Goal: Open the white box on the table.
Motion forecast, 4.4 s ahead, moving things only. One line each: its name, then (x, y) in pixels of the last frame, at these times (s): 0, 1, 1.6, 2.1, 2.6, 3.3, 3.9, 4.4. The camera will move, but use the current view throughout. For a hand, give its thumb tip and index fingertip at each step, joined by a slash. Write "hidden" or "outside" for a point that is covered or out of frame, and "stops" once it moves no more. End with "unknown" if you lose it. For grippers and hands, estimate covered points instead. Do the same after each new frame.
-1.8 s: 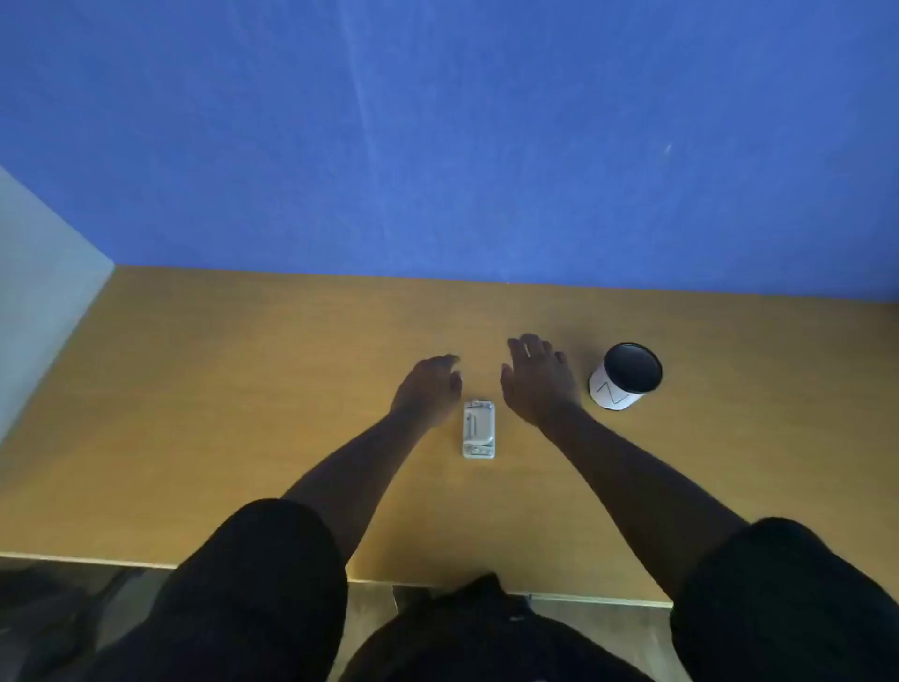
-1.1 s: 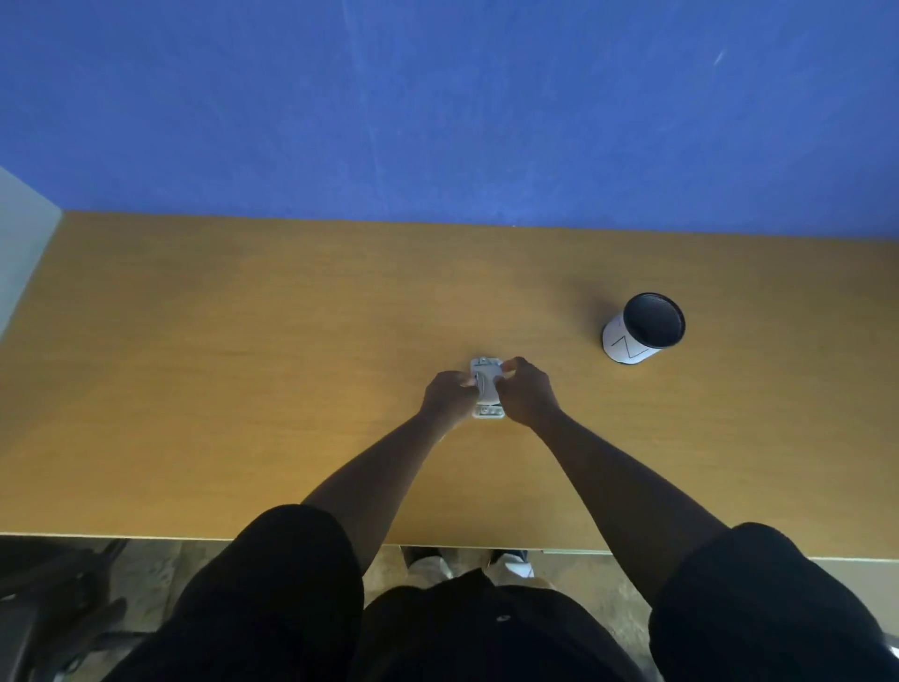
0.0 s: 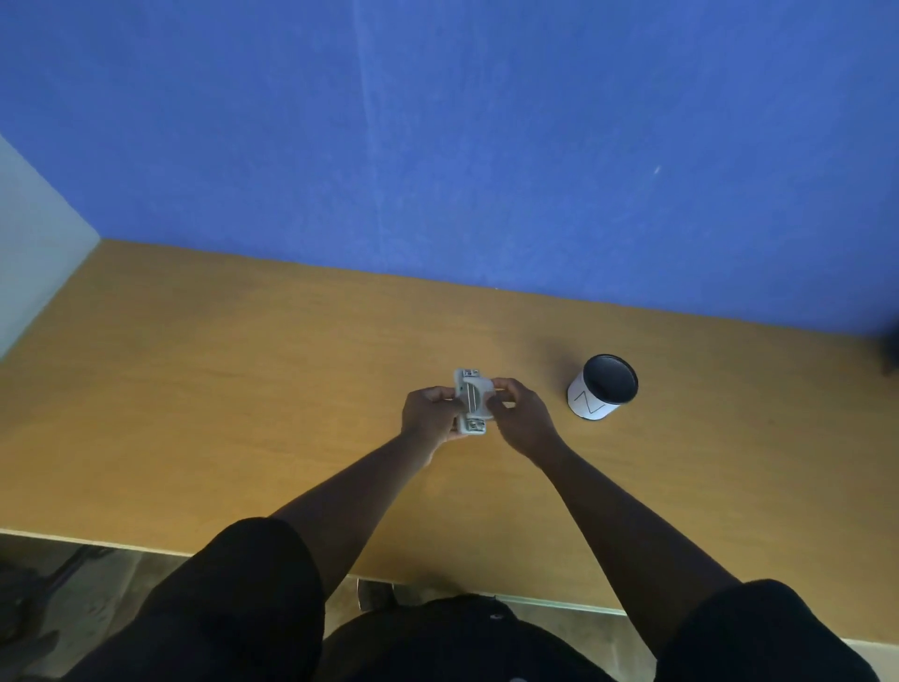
white-grey box-like hole punch: (472, 401) (508, 398) (482, 405) (482, 405) (481, 397) (479, 387) stops
left hand: (468, 408)/(466, 402) (502, 411)/(487, 381) (469, 389)/(487, 389) (460, 378)/(478, 387) (464, 388)/(480, 391) (463, 401)/(479, 380) stops
right hand: (490, 394)/(489, 384) (507, 400)/(492, 399) (487, 392)/(495, 389) (484, 390)/(485, 396) (486, 379)/(482, 389) (485, 364)/(478, 374) stops

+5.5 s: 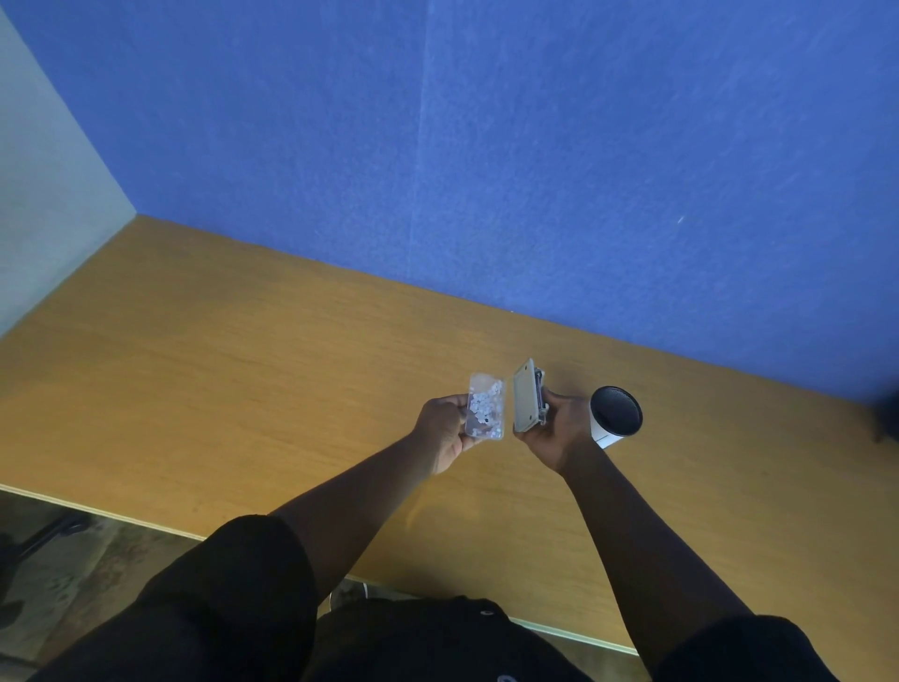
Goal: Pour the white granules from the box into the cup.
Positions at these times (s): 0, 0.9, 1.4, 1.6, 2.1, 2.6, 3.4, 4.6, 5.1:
white-grey box-like hole punch: (528, 397) (492, 431) (488, 433) (500, 427) stops
translucent plastic tray: (486, 406) (469, 387) (467, 386) (468, 387) (530, 389) (610, 376) (630, 390) (639, 392) (627, 384)
left hand: (466, 421)/(475, 406) (450, 400)/(463, 387) (446, 398)/(460, 386) (449, 398)/(462, 387) (511, 395)/(525, 387) (590, 373)/(592, 375) (614, 385)/(612, 387) (627, 385)/(624, 394) (618, 385)/(610, 379)
right hand: (535, 390)/(518, 385) (503, 421)/(498, 430) (499, 423)/(499, 434) (512, 413)/(516, 418) (559, 389)/(547, 385) (642, 377)/(627, 369) (656, 392)/(651, 385) (652, 416)/(653, 381) (656, 407)/(645, 382)

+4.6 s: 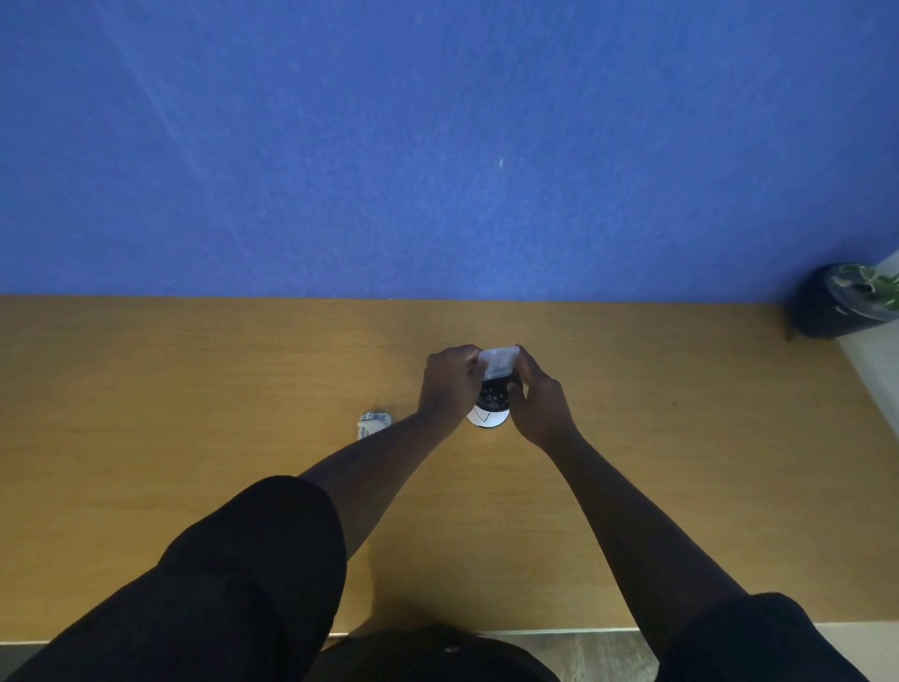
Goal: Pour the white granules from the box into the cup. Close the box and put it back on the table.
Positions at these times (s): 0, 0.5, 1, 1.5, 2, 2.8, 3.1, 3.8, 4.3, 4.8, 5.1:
white-grey box-like hole punch: (374, 425) (374, 425) (374, 425) (374, 425) (374, 425) (363, 442) (363, 439) (316, 423) (314, 424) (321, 420) (318, 417)
translucent plastic tray: (499, 363) (487, 356) (505, 373) (495, 367) (435, 368) (304, 429) (297, 429) (302, 430) hidden hidden hidden
left hand: (482, 359)/(484, 369) (477, 360)/(472, 354) (486, 375)/(483, 381) (483, 372)/(477, 373) (431, 376)/(428, 367) (291, 432)/(299, 428) (285, 434)/(294, 426) (297, 434)/(305, 430) (306, 430)/(310, 424) (319, 442)/(322, 427) (323, 441)/(326, 422)
right hand: (517, 385)/(514, 346) (518, 375)/(505, 350) (523, 394)/(522, 356) (521, 384)/(515, 358) (463, 390)/(456, 388) (377, 430)/(386, 423) (378, 427)/(383, 422) (342, 409)/(336, 404) (339, 406)/(333, 402) (356, 409)/(352, 412) (356, 433)/(350, 436)

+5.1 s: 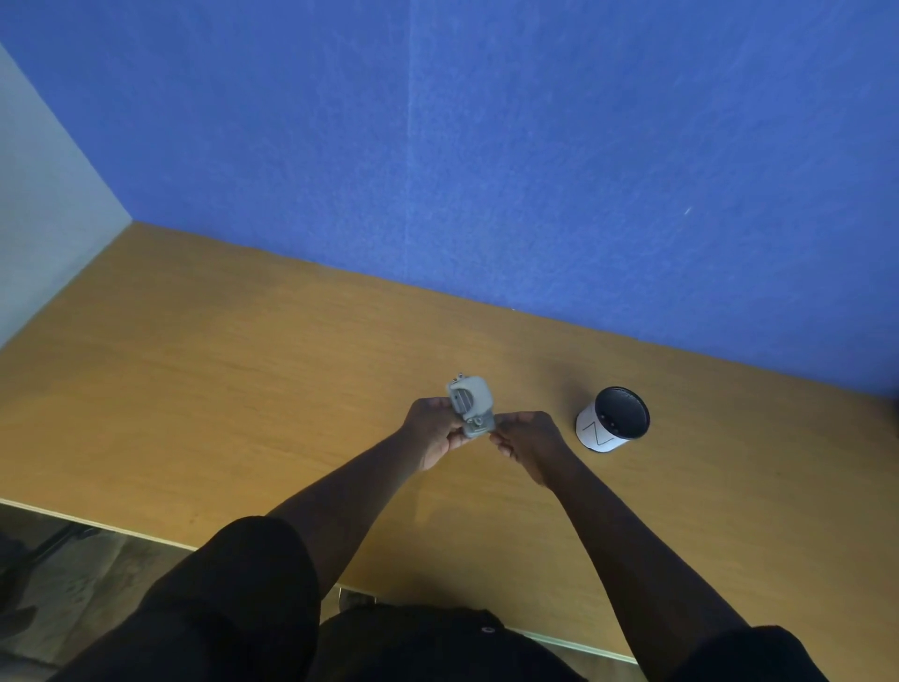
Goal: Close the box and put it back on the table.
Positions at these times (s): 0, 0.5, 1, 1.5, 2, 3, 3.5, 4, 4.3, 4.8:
left hand: (474, 427)/(477, 411) (449, 384)/(459, 389) (449, 378)/(461, 387) (455, 380)/(468, 385) (442, 393)/(453, 387) (441, 387)/(449, 385) (448, 389)/(453, 398) (448, 410)/(455, 410) (461, 426)/(461, 421) (473, 444)/(461, 450)
right hand: (500, 428)/(492, 429) (500, 421)/(494, 417) (480, 381)/(476, 378) (483, 381)/(476, 379) (499, 390)/(490, 395) (503, 382)/(492, 384) (502, 399)/(494, 383) (506, 394)/(501, 392) (489, 393)/(492, 395) (478, 431)/(490, 423)

